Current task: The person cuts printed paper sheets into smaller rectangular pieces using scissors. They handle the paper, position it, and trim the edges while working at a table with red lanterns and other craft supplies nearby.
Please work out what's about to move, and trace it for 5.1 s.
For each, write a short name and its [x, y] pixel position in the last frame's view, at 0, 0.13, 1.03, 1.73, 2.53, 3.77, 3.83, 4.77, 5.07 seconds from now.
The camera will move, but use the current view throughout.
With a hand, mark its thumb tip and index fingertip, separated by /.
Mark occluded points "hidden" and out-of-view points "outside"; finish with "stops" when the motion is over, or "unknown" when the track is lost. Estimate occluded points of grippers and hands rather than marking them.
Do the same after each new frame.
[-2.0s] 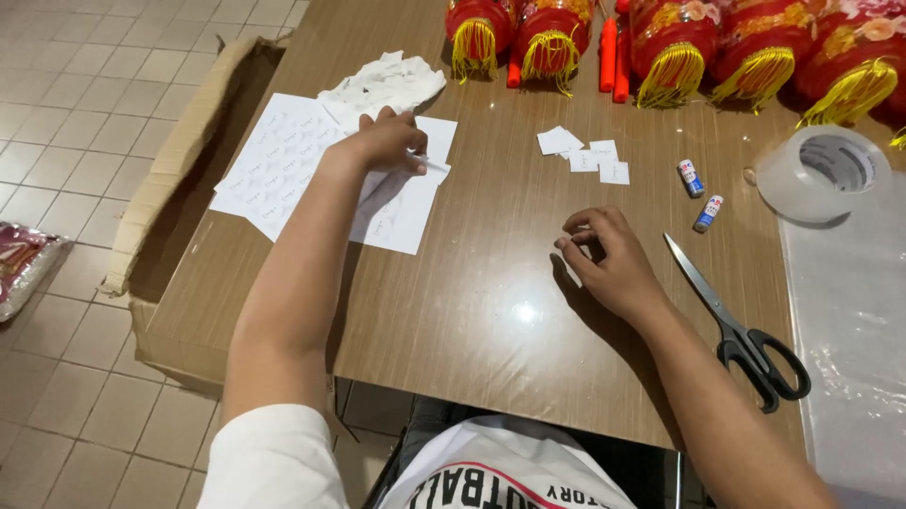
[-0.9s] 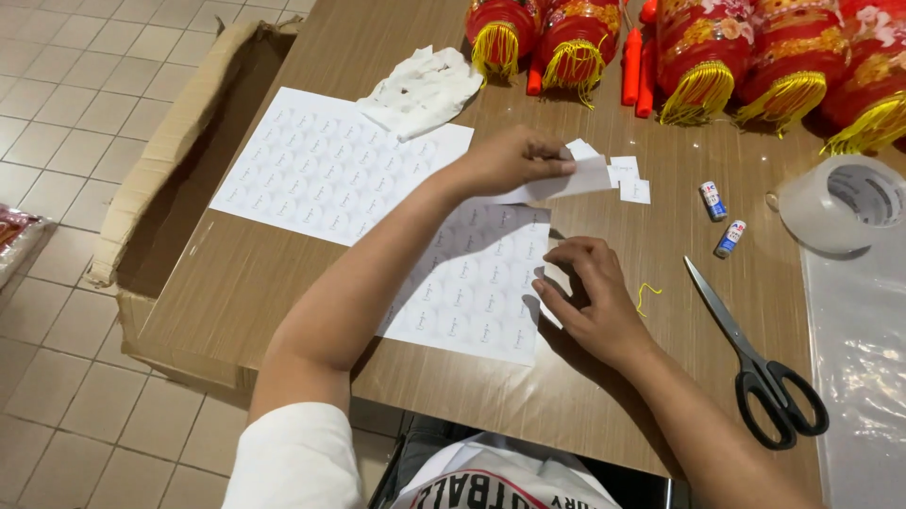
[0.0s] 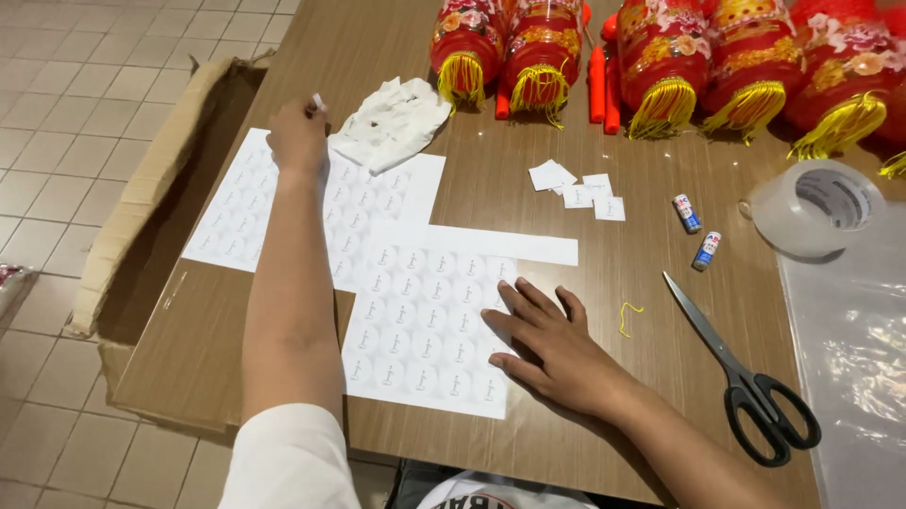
trimmed printed label sheet: [429, 322] [429, 322] [428, 348] [453, 324] stops
white tissue: [392, 123] [392, 123] [392, 123] [392, 123] [392, 123] [473, 81] [506, 82] outside [842, 436]
short yellow thread: [626, 317] [626, 317] [626, 317] [623, 322] hidden [324, 117] stops
left hand: [320, 109]/[324, 118] [328, 112]/[329, 123] [475, 313]/[480, 251] [622, 324]/[624, 303] [418, 81]/[415, 100] [442, 105]/[451, 81] [476, 107]/[479, 83] [812, 461]/[885, 437] [762, 483]/[777, 454]
right hand: [495, 359]/[485, 317] [492, 356]/[480, 312] [653, 364]/[645, 331] [752, 432]/[752, 396] [756, 423]/[756, 405] [747, 413]/[751, 393] [748, 416]/[752, 392] outside/[837, 366] [813, 363]/[783, 374]

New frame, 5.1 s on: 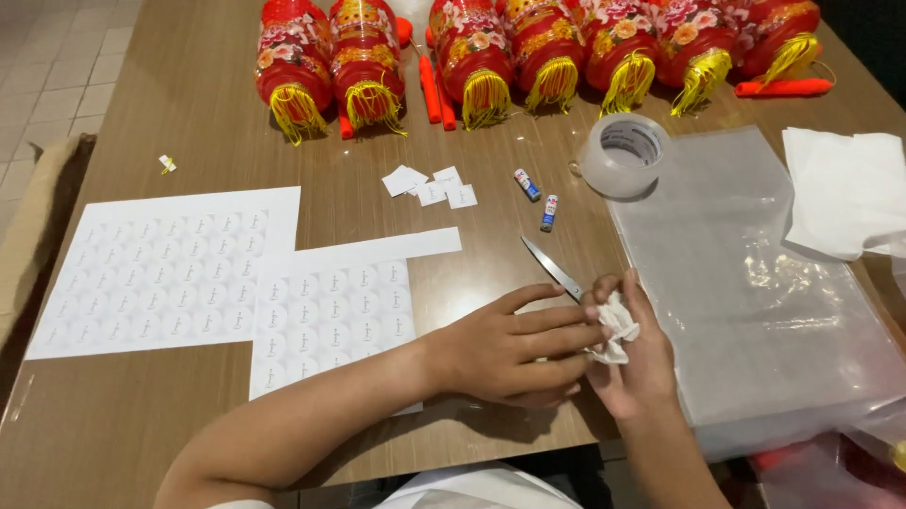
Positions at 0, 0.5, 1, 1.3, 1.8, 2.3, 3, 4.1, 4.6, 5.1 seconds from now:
trimmed printed label sheet: [334, 328] [334, 328] [334, 328] [334, 328] [334, 328] [334, 328] [334, 328] [355, 342] [333, 383] [338, 414]
black-handled scissors: [578, 293] [578, 293] [578, 293] [578, 293] [578, 293] [578, 293] [578, 293] [572, 370] [565, 365] [447, 389]
white tissue: [614, 328] hidden hidden hidden hidden hidden hidden [169, 166] stops
left hand: [579, 389]/[587, 361] [521, 304]/[532, 291] [541, 402]/[573, 348] [510, 376]/[488, 276] [448, 293]/[444, 284] [115, 132]/[118, 127] [194, 112]/[161, 96] [379, 301]/[356, 265] [397, 331]/[405, 314] [333, 379]/[289, 321]
right hand: [620, 277]/[601, 293] [555, 292]/[454, 284] [568, 271]/[471, 246] [554, 290]/[478, 251] [522, 258]/[445, 249] [498, 320]/[462, 319] [490, 323]/[465, 324] [618, 363]/[626, 348] [579, 346]/[606, 326] [484, 350]/[508, 304]

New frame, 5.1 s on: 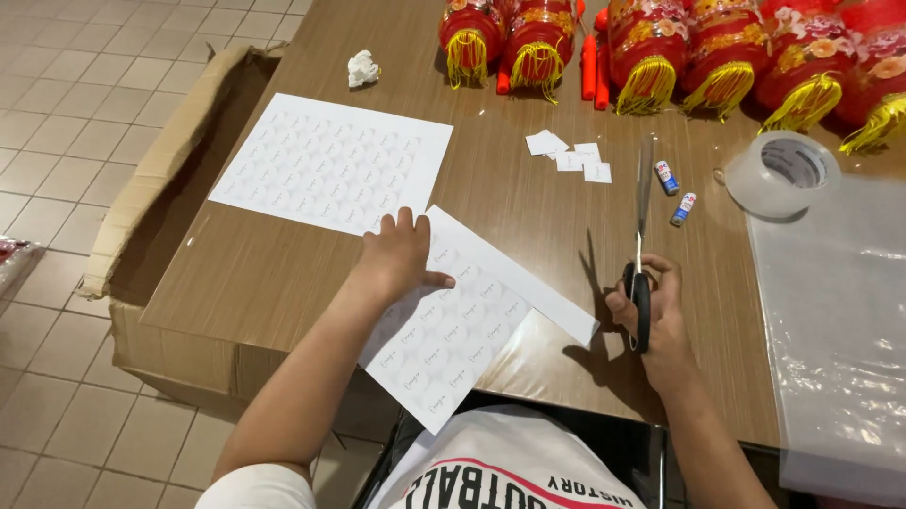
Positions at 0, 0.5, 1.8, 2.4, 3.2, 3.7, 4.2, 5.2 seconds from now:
trimmed printed label sheet: [442, 318] [486, 322] [512, 245] [500, 242] [509, 267] [505, 269] [503, 272] [498, 276]
black-handled scissors: [638, 266] [520, 235] [625, 202] [676, 300] [622, 307] [616, 309] stops
left hand: [448, 286]/[422, 226] [509, 294]/[499, 231] [504, 168]/[514, 162] [496, 165]/[506, 153] [516, 192]/[528, 186] [517, 197]/[519, 196] stops
right hand: [606, 293]/[635, 262] [540, 274]/[543, 224] [605, 227]/[618, 192] [663, 339]/[674, 289] [622, 337]/[618, 320] [613, 340]/[612, 313] [606, 343]/[611, 323] [604, 345]/[618, 328]

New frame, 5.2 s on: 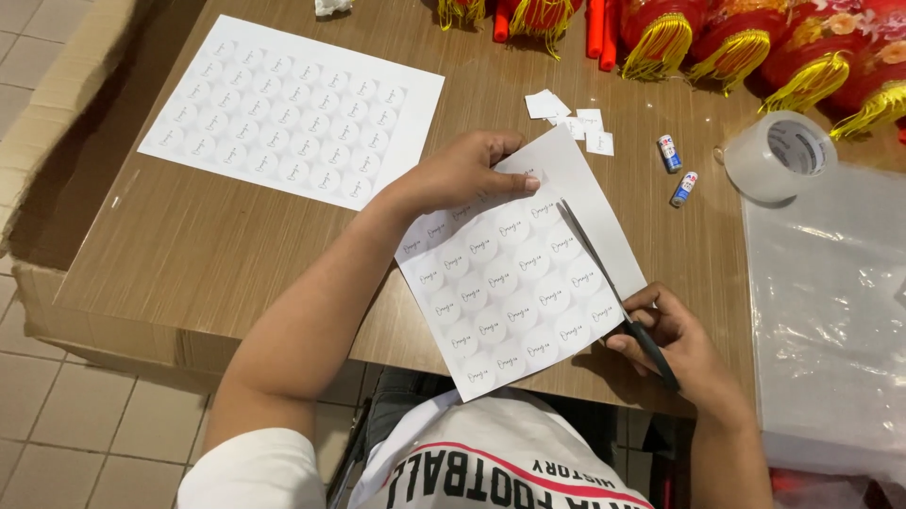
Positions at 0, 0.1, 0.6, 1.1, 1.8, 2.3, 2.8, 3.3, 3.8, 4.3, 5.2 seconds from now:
trimmed printed label sheet: [510, 269] [510, 268] [516, 261] [515, 273] [513, 284] [511, 285] [507, 284] [429, 242] [431, 263] stops
black-handled scissors: [621, 307] [624, 310] [631, 313] [618, 288] [612, 284] [608, 286] [607, 274] [641, 260] [625, 264] [728, 273] [749, 271]
long white paper strip: hidden hidden hidden hidden [602, 216] [602, 216] [602, 216] [602, 216] [584, 260] [614, 290] [396, 47]
left hand: [538, 185]/[541, 181] [538, 185]/[536, 183] [534, 183]/[536, 178] [538, 192]/[542, 188] [545, 203]/[549, 199] [541, 204]/[548, 199] [538, 204]/[544, 198] [442, 167]/[440, 161] [518, 201]/[530, 175] [566, 242]/[561, 219] [359, 29]/[338, 18]
right hand: [611, 341]/[626, 323] [611, 339]/[626, 323] [613, 340]/[626, 309] [611, 337]/[620, 295] [596, 317]/[611, 283] [590, 318]/[610, 288] [596, 307]/[618, 282] [630, 304]/[666, 265] [640, 320]/[653, 269] [689, 282]/[739, 270] [708, 276]/[760, 264]

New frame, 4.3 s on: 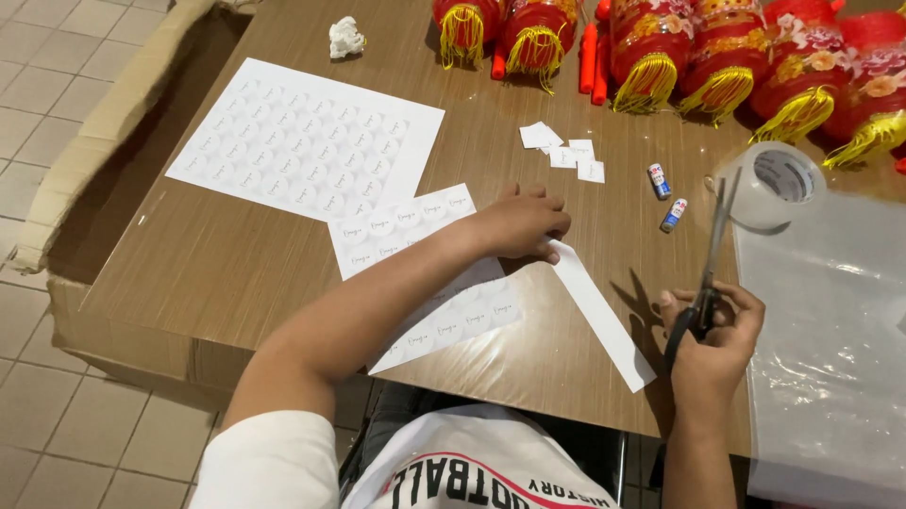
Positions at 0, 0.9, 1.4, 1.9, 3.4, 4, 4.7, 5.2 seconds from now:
black-handled scissors: [704, 291] [728, 291] [726, 292] [728, 293] [721, 294] [718, 294] [711, 299] [692, 302]
long white paper strip: [595, 307] [397, 83] [388, 83] [387, 83] [387, 83] [385, 58] [367, 74] [367, 74]
full printed label sheet: [306, 144] [306, 144] [306, 144] [306, 144] [319, 157] [306, 162] stops
left hand: [555, 262]/[551, 241] [367, 68]/[349, 59] [370, 83]/[363, 76] [378, 88]/[356, 49] [404, 146]/[387, 136] [416, 96]/[392, 77] [460, 248]/[432, 204] [455, 245]/[440, 209]
right hand: [667, 300]/[715, 289] [689, 295]/[738, 284] [688, 296]/[737, 285] [691, 297]/[739, 287] [686, 300]/[731, 288] [683, 299]/[728, 289] [675, 306]/[721, 295] [658, 311]/[699, 296]

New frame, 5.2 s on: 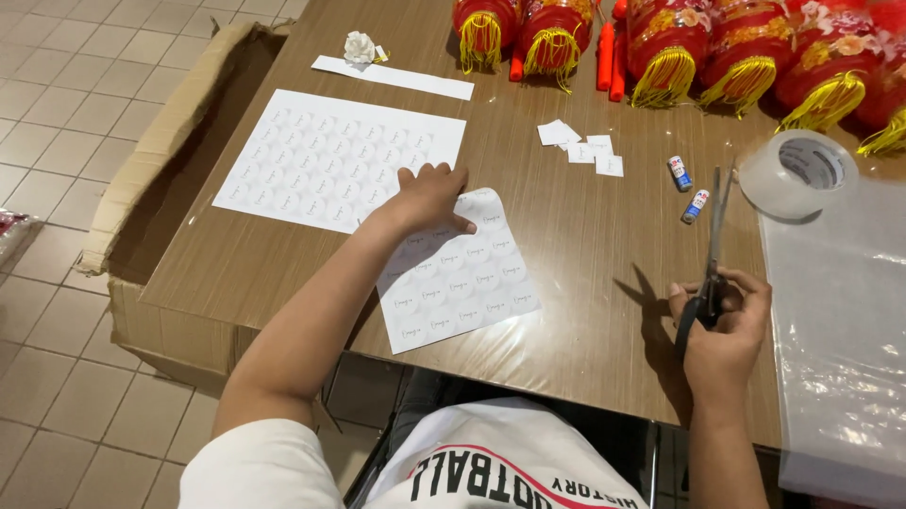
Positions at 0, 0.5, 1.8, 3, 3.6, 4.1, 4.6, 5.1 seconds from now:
trimmed printed label sheet: [456, 271] [523, 291] [528, 116] [543, 141] stops
black-handled scissors: [709, 280] [630, 257] [647, 317] [626, 307] stops
left hand: [475, 233]/[460, 200] [556, 236]/[573, 184] [480, 139]/[480, 127] [497, 163]/[498, 160] stops
right hand: [675, 291]/[716, 274] [588, 281]/[629, 249] [624, 353]/[638, 319] [603, 333]/[618, 313] [602, 335]/[620, 315] [601, 334]/[620, 315] [597, 331]/[622, 321] [595, 333]/[620, 323]

